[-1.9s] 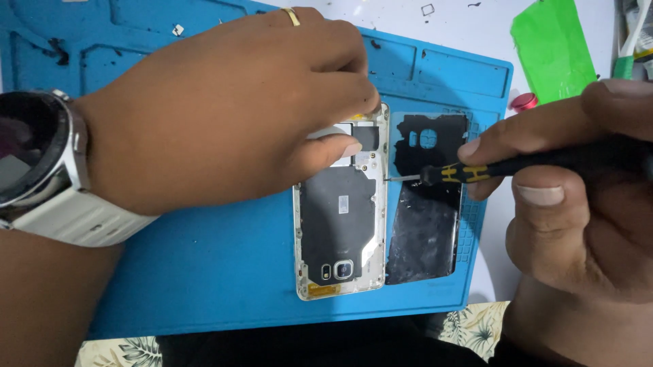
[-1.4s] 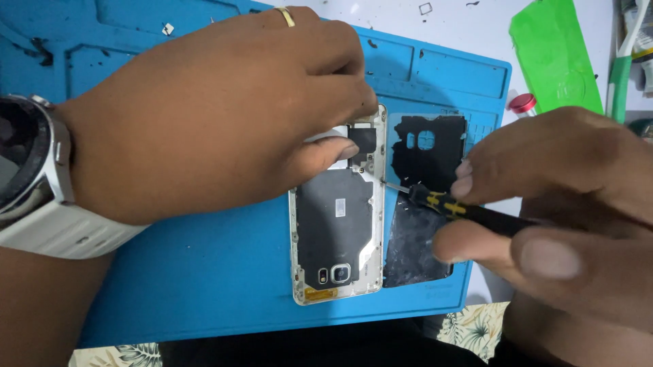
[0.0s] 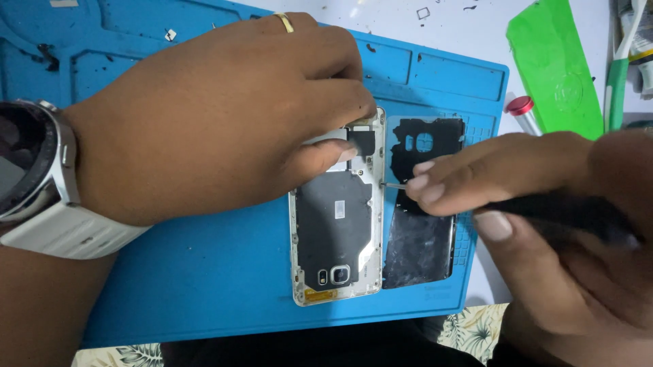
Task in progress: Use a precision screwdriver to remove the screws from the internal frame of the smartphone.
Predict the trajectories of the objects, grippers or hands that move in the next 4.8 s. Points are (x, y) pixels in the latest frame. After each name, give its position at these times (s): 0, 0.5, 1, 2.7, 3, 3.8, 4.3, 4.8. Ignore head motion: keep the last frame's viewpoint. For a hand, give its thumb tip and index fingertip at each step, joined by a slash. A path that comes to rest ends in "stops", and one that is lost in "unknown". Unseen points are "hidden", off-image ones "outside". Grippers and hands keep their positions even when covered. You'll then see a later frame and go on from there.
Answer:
black and yellow precision screwdriver: (500, 204) (484, 208) hidden hidden (419, 178) (371, 187) (368, 191) (401, 198)
right hand: (487, 249)/(529, 197) (360, 210)/(420, 210) unknown

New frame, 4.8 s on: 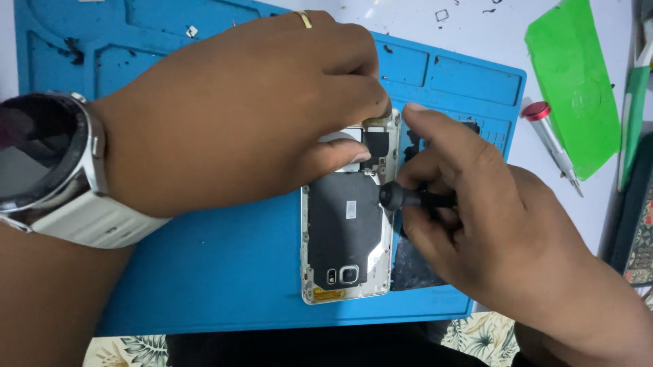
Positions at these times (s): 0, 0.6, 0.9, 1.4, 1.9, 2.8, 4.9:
black and yellow precision screwdriver: (413, 198) (382, 185) (388, 193) (387, 188) (478, 159) (464, 163) hidden
right hand: (416, 210)/(415, 119) (411, 191)/(390, 128) (421, 184)/(386, 137) (413, 186)/(384, 139) (479, 183)/(480, 100) (460, 162)/(445, 145) unknown

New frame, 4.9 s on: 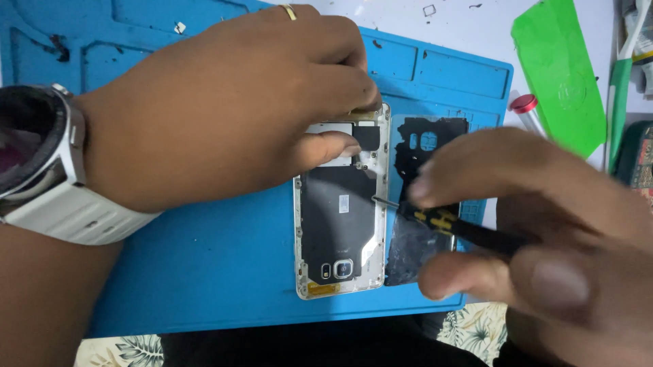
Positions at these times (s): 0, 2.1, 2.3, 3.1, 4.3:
black and yellow precision screwdriver: hidden hidden hidden (548, 184) (429, 173)
left hand: (340, 150)/(352, 112) (336, 147)/(351, 111) (337, 146)/(353, 107) (338, 151)/(358, 104) (336, 148)/(353, 97)

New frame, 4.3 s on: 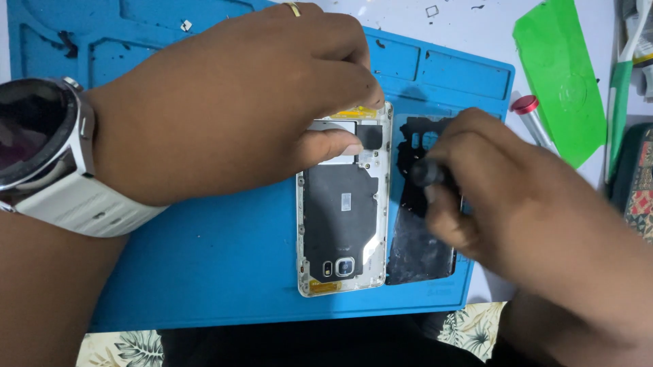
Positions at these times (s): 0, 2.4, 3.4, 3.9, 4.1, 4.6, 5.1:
black and yellow precision screwdriver: (434, 173) (468, 271) (472, 256) (470, 255) (476, 257) (476, 259) (477, 263)
right hand: (441, 187)/(438, 168) (604, 198)/(592, 182) (417, 252)/(415, 226) (426, 232)/(418, 207) (457, 250)/(439, 222) unknown

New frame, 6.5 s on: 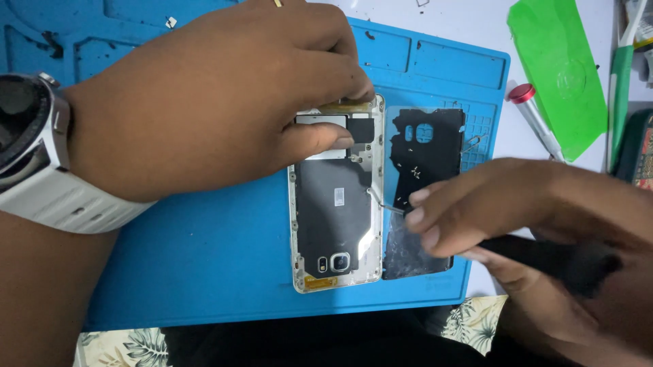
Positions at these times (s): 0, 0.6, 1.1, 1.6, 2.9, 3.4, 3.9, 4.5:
black and yellow precision screwdriver: (500, 245) (398, 211) (397, 219) (379, 205) (499, 186) (538, 146) (588, 95) (512, 122)
right hand: (446, 241)/(438, 232) (405, 224)/(393, 200) (398, 226)/(392, 212) (395, 211)/(392, 191) (453, 190)/(469, 183) unknown

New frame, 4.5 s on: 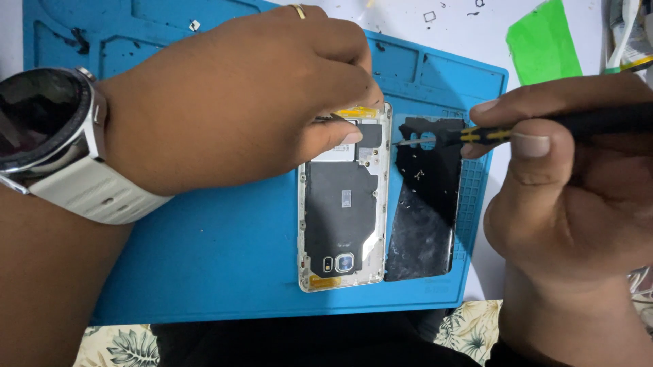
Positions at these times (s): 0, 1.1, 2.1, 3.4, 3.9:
black and yellow precision screwdriver: (515, 133) (490, 161) (484, 161) (500, 147) (500, 149)
left hand: (334, 139)/(358, 103) (337, 135)/(372, 104) (334, 132)/(372, 112) (341, 138)/(358, 112) (339, 134)/(361, 109)
right hand: (540, 109)/(496, 126) (427, 190)/(561, 127) (429, 202)/(540, 158) (475, 184)/(487, 105) (472, 169)/(557, 137)

